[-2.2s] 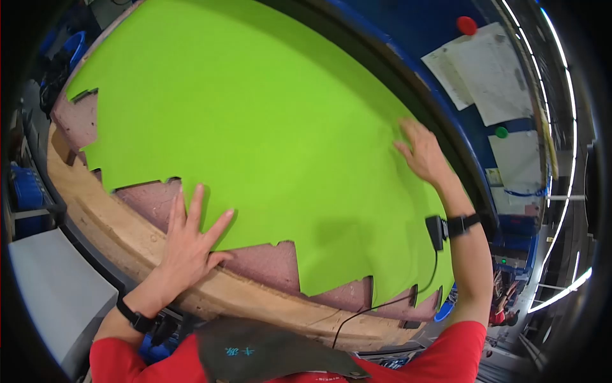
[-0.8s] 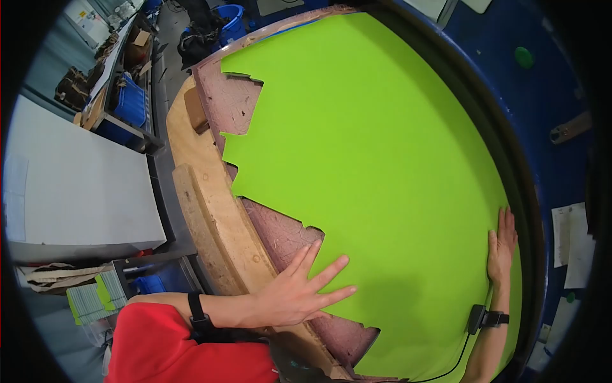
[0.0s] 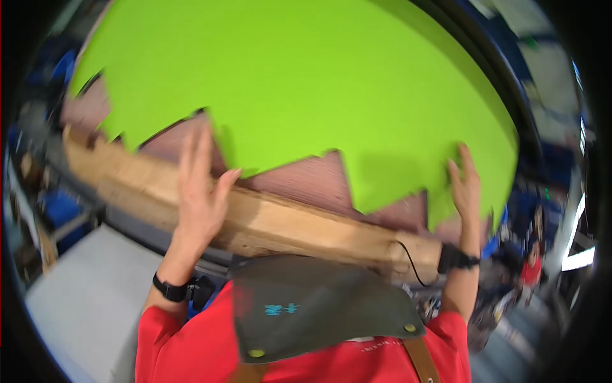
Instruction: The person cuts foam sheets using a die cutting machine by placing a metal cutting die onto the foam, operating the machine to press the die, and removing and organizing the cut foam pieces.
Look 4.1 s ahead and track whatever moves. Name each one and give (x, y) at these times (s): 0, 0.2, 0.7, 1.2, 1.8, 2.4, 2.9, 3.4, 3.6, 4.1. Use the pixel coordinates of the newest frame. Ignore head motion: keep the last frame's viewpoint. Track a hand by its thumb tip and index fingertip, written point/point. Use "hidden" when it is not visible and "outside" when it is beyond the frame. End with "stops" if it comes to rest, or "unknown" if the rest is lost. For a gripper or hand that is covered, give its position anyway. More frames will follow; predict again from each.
blue metal cutting die: hidden hidden hidden hidden hidden hidden hidden hidden (69, 324) (137, 339)
left hand: (232, 165)/(212, 125) (273, 174)/(273, 131) (277, 162)/(282, 124) (286, 167)/(285, 131) (298, 161)/(298, 126) (280, 168)/(286, 125) (164, 237)/(137, 227) (140, 304)/(127, 299) (127, 337)/(115, 336) (161, 341)/(146, 344)
right hand: (452, 164)/(461, 146) (455, 194)/(469, 179) (453, 200)/(467, 184) (454, 204)/(463, 188) unknown

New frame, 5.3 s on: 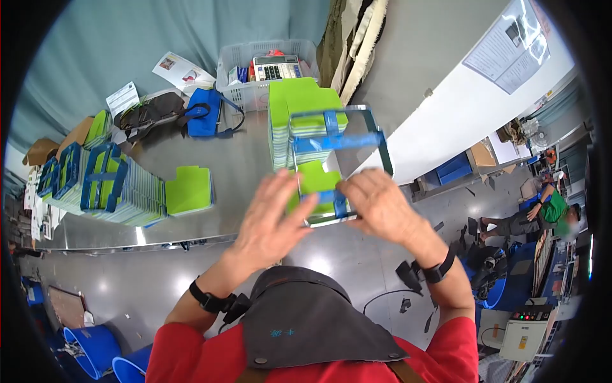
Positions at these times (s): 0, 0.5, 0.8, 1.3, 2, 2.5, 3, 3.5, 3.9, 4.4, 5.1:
blue metal cutting die: (338, 163) (310, 93) (310, 96) (305, 98) (301, 104) stops
left hand: (310, 229)/(311, 192) (219, 257)/(209, 239) (213, 269)/(201, 253) (232, 286)/(218, 272) (250, 260)/(244, 253) (297, 185)/(288, 177) (300, 187)/(286, 176) (296, 181)/(289, 177) (281, 182)/(273, 177) (228, 305)/(231, 304) (235, 302)/(233, 299)
right hand: (350, 219)/(343, 187) (331, 135)/(319, 105) (336, 134)/(320, 106) (332, 132)/(314, 107) (360, 151)/(356, 152) (334, 184)/(336, 187) (336, 186)/(339, 188) (337, 186)/(341, 189) (363, 200)/(360, 201) (356, 200)/(356, 203) (341, 183)/(341, 183)

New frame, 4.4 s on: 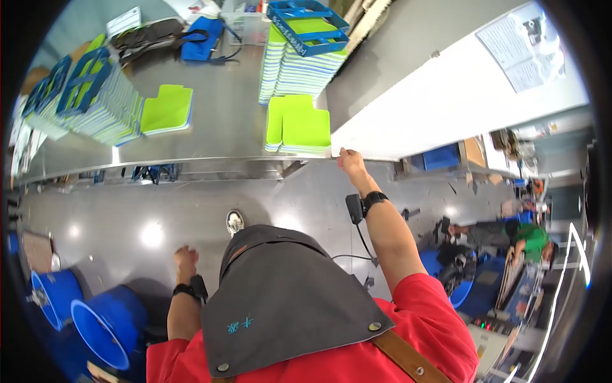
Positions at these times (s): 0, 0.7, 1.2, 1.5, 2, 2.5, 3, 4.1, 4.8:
left hand: (186, 245)/(190, 246) (192, 240)/(192, 237) (259, 194)/(259, 183) (272, 185)/(272, 174) (277, 181)/(278, 172) (277, 182)/(277, 171) (278, 181)/(277, 169) (212, 275)/(211, 264) outside
right hand: (340, 149)/(339, 154) (326, 130)/(327, 131) (333, 128)/(337, 127) (337, 131)/(341, 130) (344, 137)/(348, 135) (343, 137)/(347, 134) (353, 144)/(356, 141) (334, 135)/(329, 136) (229, 231)/(233, 231)

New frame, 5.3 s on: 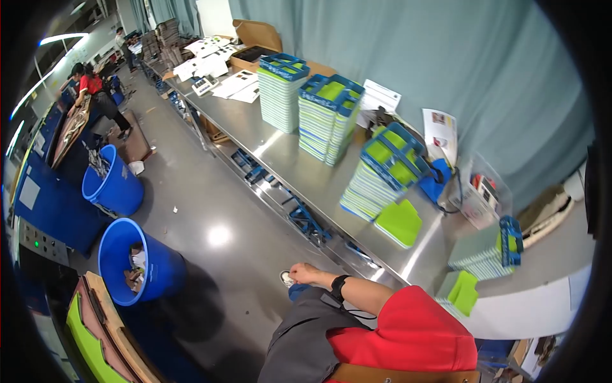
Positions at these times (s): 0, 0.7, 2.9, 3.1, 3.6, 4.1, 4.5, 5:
blue metal cutting die: (332, 93) (332, 93) hidden (91, 186) (89, 361) (96, 357) (92, 352) (87, 349)
left hand: (140, 331)/(133, 331) (154, 260)/(151, 261) (163, 377)/(166, 377) outside outside outside outside outside
right hand: (290, 275)/(291, 277) (251, 136)/(253, 137) (148, 108)/(151, 96) (90, 184)/(86, 174) (79, 353)/(75, 354) (89, 353)/(85, 351) stops

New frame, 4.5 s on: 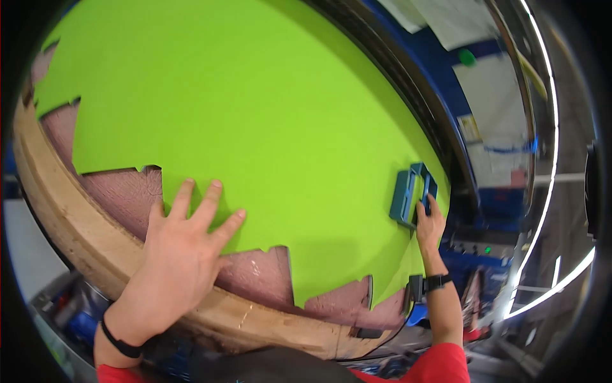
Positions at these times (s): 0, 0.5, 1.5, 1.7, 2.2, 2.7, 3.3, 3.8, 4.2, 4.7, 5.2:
blue metal cutting die: (413, 195) (426, 200) (408, 196) (430, 262) outside outside outside outside stops
left hand: (219, 258)/(235, 209) (193, 231)/(200, 205) (225, 265)/(246, 226) (222, 256)/(247, 220) (286, 269)/(313, 257) (343, 352)/(361, 348) (337, 367)/(352, 365) (342, 333)/(364, 327) (259, 324)/(259, 315) (89, 343)/(94, 344) unknown
right hand: (420, 204)/(429, 196) (422, 205)/(428, 197) (425, 215)/(430, 211) (454, 294)/(462, 285) outside unknown

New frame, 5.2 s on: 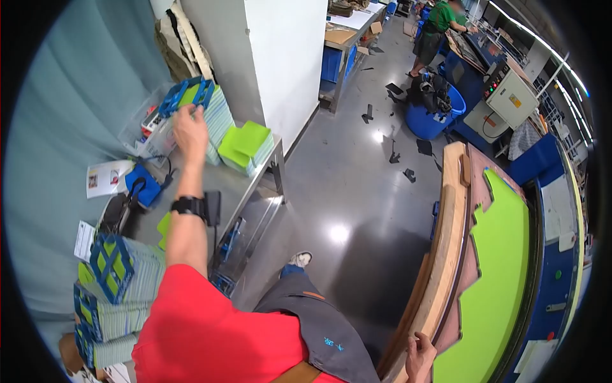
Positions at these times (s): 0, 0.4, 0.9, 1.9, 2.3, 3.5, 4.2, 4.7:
blue metal cutting die: (186, 97) (173, 107) (217, 48) (487, 346) (481, 342) (466, 365) (492, 359) (502, 349)
left hand: (202, 108)/(191, 106) (209, 98)/(196, 86) (282, 62)/(252, 52) (466, 361)/(486, 357) (464, 311)/(482, 305) unknown
right hand: (413, 337)/(418, 333) (409, 266)/(415, 263) (424, 287)/(428, 289) (463, 377)/(461, 379) (484, 339)/(483, 345) (463, 367)/(477, 373) (483, 362)/(497, 371) (493, 354)/(506, 358)

